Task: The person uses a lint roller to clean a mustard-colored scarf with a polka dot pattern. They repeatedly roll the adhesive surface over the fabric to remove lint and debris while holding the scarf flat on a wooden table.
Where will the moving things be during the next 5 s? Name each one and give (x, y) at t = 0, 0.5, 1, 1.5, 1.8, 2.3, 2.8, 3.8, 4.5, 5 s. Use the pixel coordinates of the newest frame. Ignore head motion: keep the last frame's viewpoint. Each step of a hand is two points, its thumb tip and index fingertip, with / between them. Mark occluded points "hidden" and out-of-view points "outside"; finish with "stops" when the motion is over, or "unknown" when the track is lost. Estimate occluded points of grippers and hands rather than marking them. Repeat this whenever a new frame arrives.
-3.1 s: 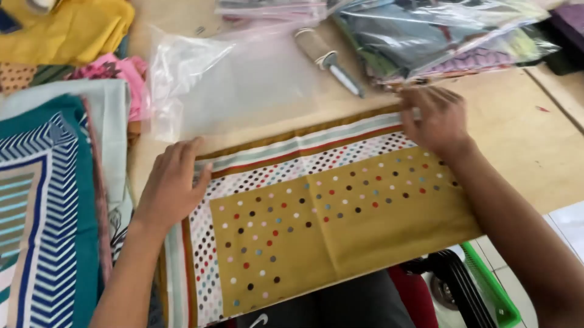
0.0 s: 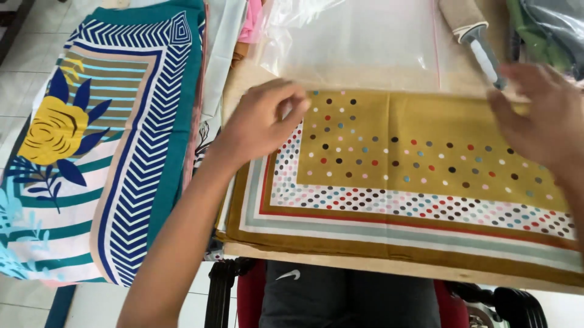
lint roller with gray-white handle: (471, 35) (471, 35) (483, 33) (478, 40) (399, 145) (395, 145) (389, 165) (381, 199) (396, 217) (384, 190)
left hand: (308, 103)/(301, 115) (330, 116)/(334, 101) (336, 123)/(344, 105) (342, 122)/(355, 105) (340, 124)/(353, 110) stops
right hand: (491, 90)/(502, 65) (491, 71)/(491, 46) (503, 81)/(509, 54) (536, 58)/(502, 93) (449, 130)/(450, 162) (444, 133)/(448, 162) (434, 148)/(442, 170) (426, 162)/(433, 186) (416, 169)/(434, 191) (428, 156)/(443, 180)

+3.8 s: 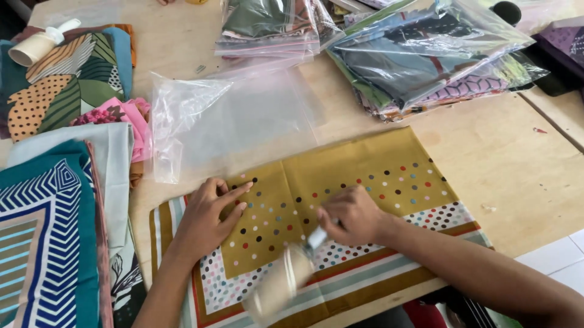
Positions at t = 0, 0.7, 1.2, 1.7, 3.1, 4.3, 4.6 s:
lint roller with gray-white handle: (292, 269) (310, 280) (293, 257) (282, 241) (292, 241) (243, 289) outside
left hand: (242, 206)/(252, 185) (241, 204)/(250, 186) (241, 205)/(248, 187) (239, 204)/(249, 186) (232, 203)/(235, 180) (190, 182)/(201, 196) (195, 181)/(205, 192)
right hand: (318, 218)/(337, 231) (314, 225)/(339, 235) (320, 209)/(342, 222) (315, 208)/(336, 224) (326, 237)/(332, 213) (283, 285)/(285, 259) outside/(295, 305)

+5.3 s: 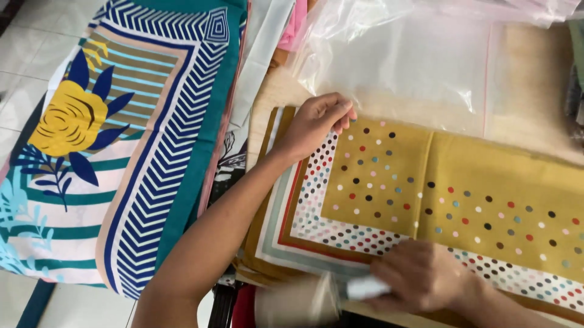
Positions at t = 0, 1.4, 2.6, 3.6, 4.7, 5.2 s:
lint roller with gray-white handle: (324, 296) (339, 256) (377, 275) (345, 231) (349, 233) (351, 217)
right hand: (362, 295)/(374, 279) (375, 258)/(387, 249) (378, 289)/(391, 265) (383, 248)/(397, 239) (393, 251)/(400, 238) (386, 238)/(405, 235)

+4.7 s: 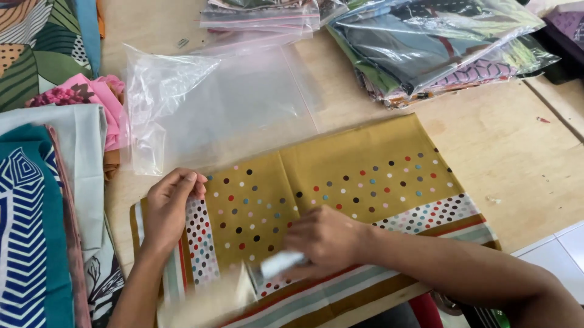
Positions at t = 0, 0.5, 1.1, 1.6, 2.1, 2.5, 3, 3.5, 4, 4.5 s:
lint roller with gray-white handle: (237, 287) (238, 268) (280, 313) (233, 271) (242, 305) (241, 297) outside (248, 175) (239, 189) (187, 217)
left hand: (193, 176)/(206, 182) (195, 177)/(208, 183) (195, 178)/(207, 182) (195, 177)/(208, 181) (195, 175)/(207, 179) (195, 178)/(207, 182) (194, 177)/(205, 182) (286, 236)/(287, 240) (369, 295)/(378, 279) (374, 293)/(388, 243)
right hand: (279, 279)/(289, 258) (274, 267)/(295, 251) (285, 314)/(293, 285) (274, 268)/(287, 255) (277, 288)/(281, 271) (277, 284)/(289, 265) (291, 314)/(302, 292) (282, 193)/(291, 183) (267, 206)/(285, 192) (225, 212)/(230, 198)

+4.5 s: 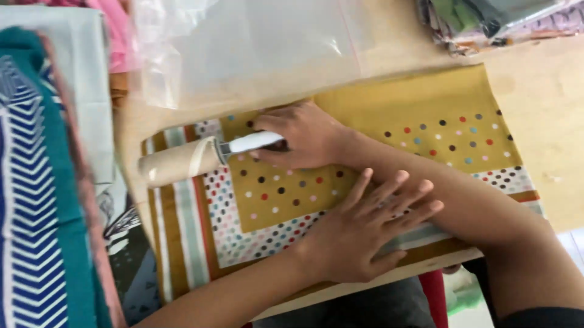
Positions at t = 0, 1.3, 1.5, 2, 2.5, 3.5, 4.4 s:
lint roller with gray-white handle: (210, 155) (216, 149) (215, 142) (216, 148) (216, 148) (235, 142) outside
left hand: (407, 256)/(437, 207) (369, 209)/(393, 164) (372, 220)/(396, 177) (371, 215)/(396, 181) (371, 228)/(399, 186) (378, 228)/(397, 204) (380, 229)/(398, 211)
right hand: (252, 154)/(257, 138) (252, 153)/(271, 136) (249, 146)/(274, 133) (249, 148)/(276, 137) (251, 151)/(275, 137) (276, 92)/(300, 124) outside/(404, 5)

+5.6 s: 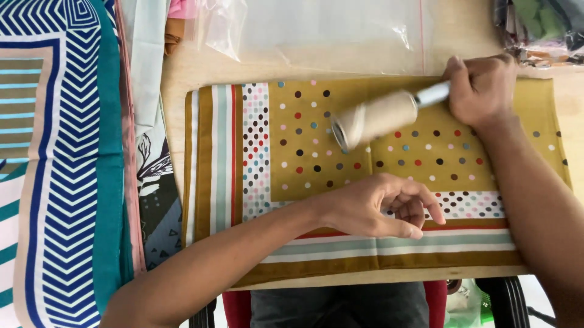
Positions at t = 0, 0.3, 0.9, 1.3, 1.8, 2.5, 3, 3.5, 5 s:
lint roller with gray-white handle: (394, 111) (515, 34) (406, 224) (402, 246) (410, 255) (442, 222) (441, 225) (445, 252) (442, 255)
left hand: (422, 236)/(438, 224) (398, 177)/(413, 178) (350, 129)/(356, 129) (353, 126)/(360, 127) (351, 128)/(357, 126) (354, 129)/(363, 125) (358, 129)/(364, 129) (357, 131)/(364, 129) (358, 129)/(366, 125)
right hand: (455, 58)/(452, 89) (577, 34)/(562, 27) (475, 204)/(470, 230) (469, 216)/(475, 246) (479, 215)/(488, 253) (515, 199)/(516, 231) (506, 196)/(504, 219) (511, 200)/(518, 235) (511, 208)/(505, 237)

